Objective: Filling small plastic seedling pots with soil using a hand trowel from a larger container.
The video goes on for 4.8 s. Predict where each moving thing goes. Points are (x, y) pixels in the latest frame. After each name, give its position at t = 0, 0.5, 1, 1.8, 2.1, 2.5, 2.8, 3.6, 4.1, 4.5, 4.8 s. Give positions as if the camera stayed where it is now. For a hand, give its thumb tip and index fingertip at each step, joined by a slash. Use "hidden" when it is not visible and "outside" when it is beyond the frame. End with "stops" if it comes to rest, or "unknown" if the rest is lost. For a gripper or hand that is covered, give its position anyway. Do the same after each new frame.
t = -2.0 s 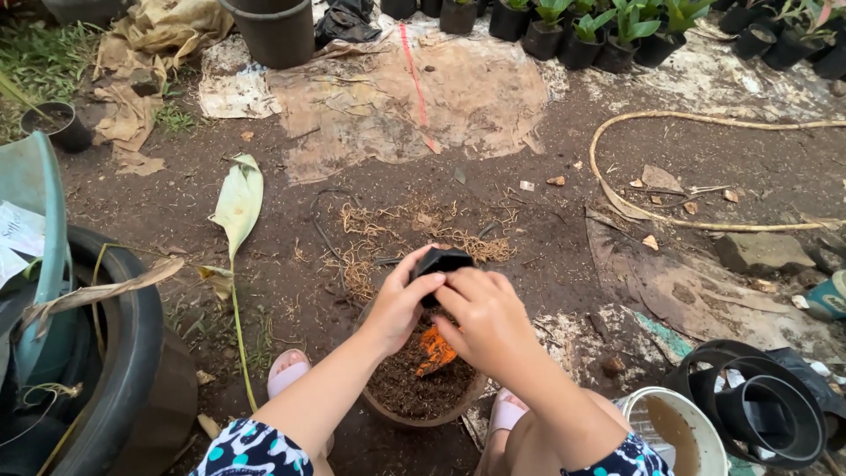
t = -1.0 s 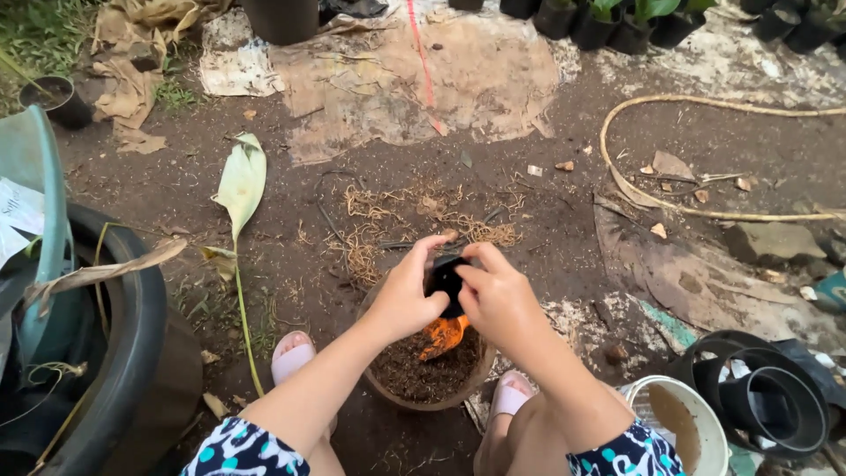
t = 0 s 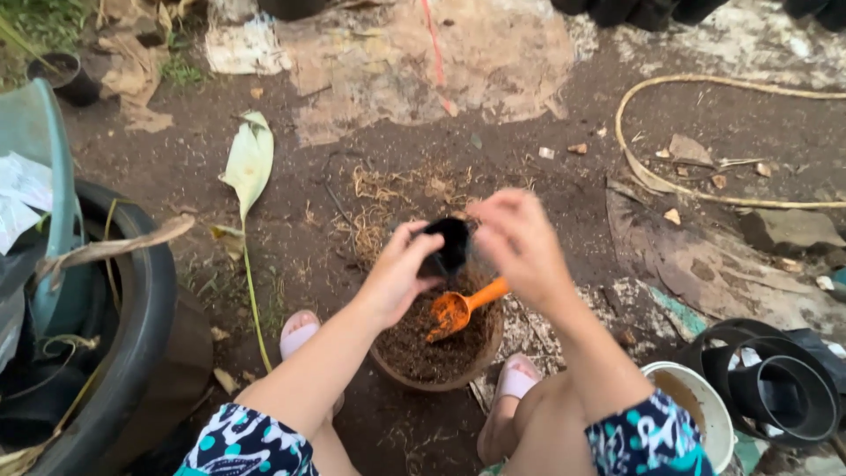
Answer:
small black plastic seedling pot: (446, 247) (419, 269) (407, 264) (408, 262) (409, 260) (417, 265) (401, 263) (405, 331) (441, 329) (448, 330) (449, 329)
orange plastic hand trowel: (463, 307) (464, 313) (457, 281) (439, 325) (451, 335) (448, 345) (448, 348) (507, 299) (506, 305) (495, 302) (482, 297)
left hand: (442, 233)/(438, 223) (383, 241)/(403, 235) (369, 236)/(400, 241) (375, 240)/(401, 237) (361, 240)/(392, 240) (385, 247)/(391, 238) (357, 241)/(376, 236) (376, 323)/(388, 327) (419, 328)/(422, 318) (429, 328)/(437, 316) (430, 326)/(438, 314)
right hand: (481, 232)/(468, 211) (485, 306)/(481, 300) (469, 281)/(470, 275) (454, 322)/(455, 320) (461, 335)/(469, 327) (463, 351)/(474, 336) (461, 358)/(467, 344) (534, 308)/(534, 290) (528, 312)/(548, 293) (524, 284)/(530, 294) (513, 297)/(520, 303)

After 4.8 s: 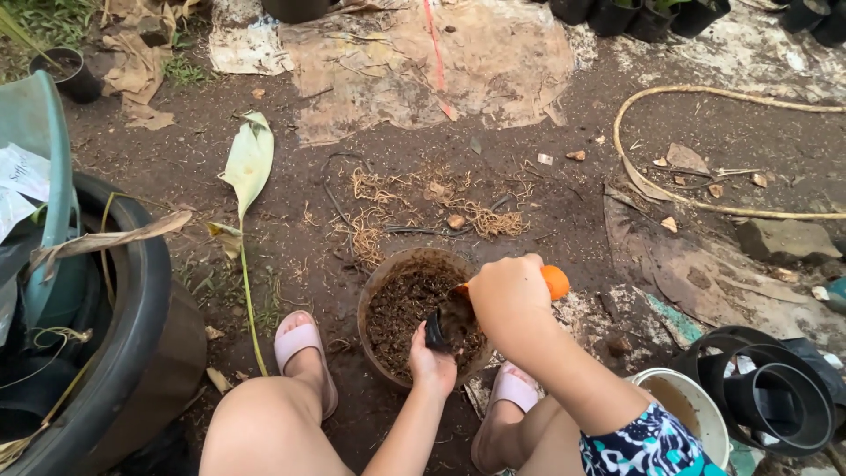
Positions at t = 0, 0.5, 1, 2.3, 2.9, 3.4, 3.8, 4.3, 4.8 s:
small black plastic seedling pot: (440, 331) (422, 328) (403, 308) (383, 304) (412, 310) (416, 308) (405, 313) (387, 313) (410, 315)
orange plastic hand trowel: (469, 297) (497, 294) (488, 282) (472, 315) (471, 279) (476, 275) (458, 314) (462, 282) (462, 282)
left hand: (422, 327)/(430, 316) (404, 313)/(414, 307) (381, 295)/(394, 294) (355, 291)/(370, 286) (386, 296)/(399, 297) (392, 293)/(412, 295) (380, 297)/(399, 286) (356, 300)/(375, 288) (380, 297)/(402, 288)
right hand: (501, 299)/(507, 304) (542, 295)/(536, 305) (530, 269)/(529, 278) (491, 318)/(490, 302) (498, 283)/(501, 269) (504, 275)/(507, 270) (475, 296)/(476, 283) (463, 336)/(427, 311) (444, 303)/(436, 294)

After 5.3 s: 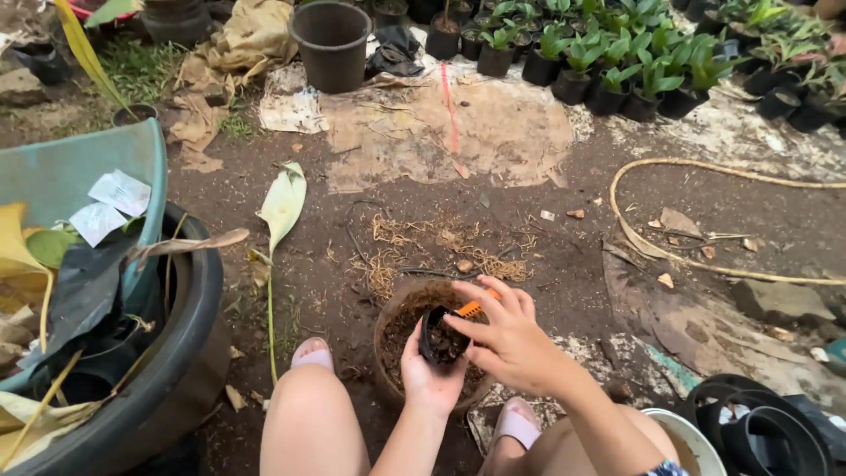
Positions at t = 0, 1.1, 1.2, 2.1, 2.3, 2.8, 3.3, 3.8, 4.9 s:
small black plastic seedling pot: (444, 336) (460, 343) (458, 343) (457, 346) (459, 343) (463, 347) (464, 351) (462, 353) (454, 354)
left hand: (421, 324)/(437, 313) (430, 333)/(460, 323) (429, 333)/(451, 320) (431, 333)/(456, 318) (434, 332)/(456, 317) (436, 336)/(457, 322) (435, 337)/(452, 328) (435, 331)/(452, 324) (406, 344)/(455, 326)
right hand: (466, 346)/(443, 323) (497, 372)/(464, 355) (496, 378)/(457, 358) (490, 355)/(471, 340) (489, 363)/(466, 354) (488, 358)/(462, 333) (488, 354)/(466, 339) (498, 358)/(477, 338) (444, 391)/(455, 343)

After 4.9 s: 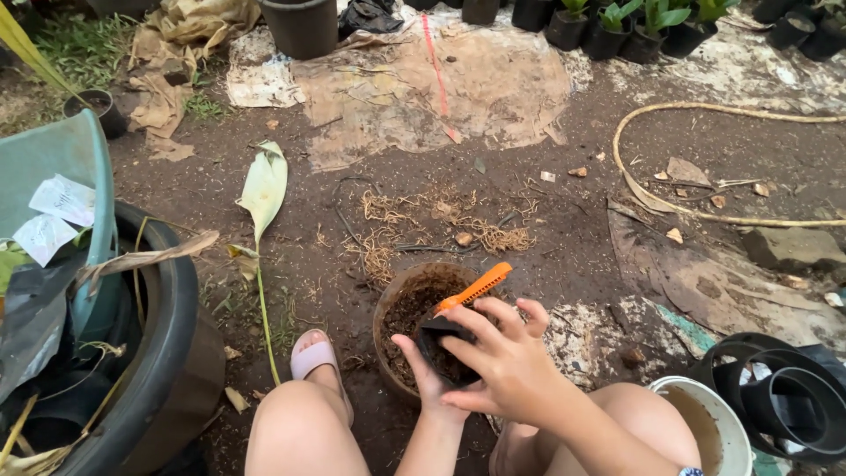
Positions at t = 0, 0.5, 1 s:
left hand: (394, 341)/(446, 318) (400, 331)/(439, 308) (423, 332)/(440, 311)

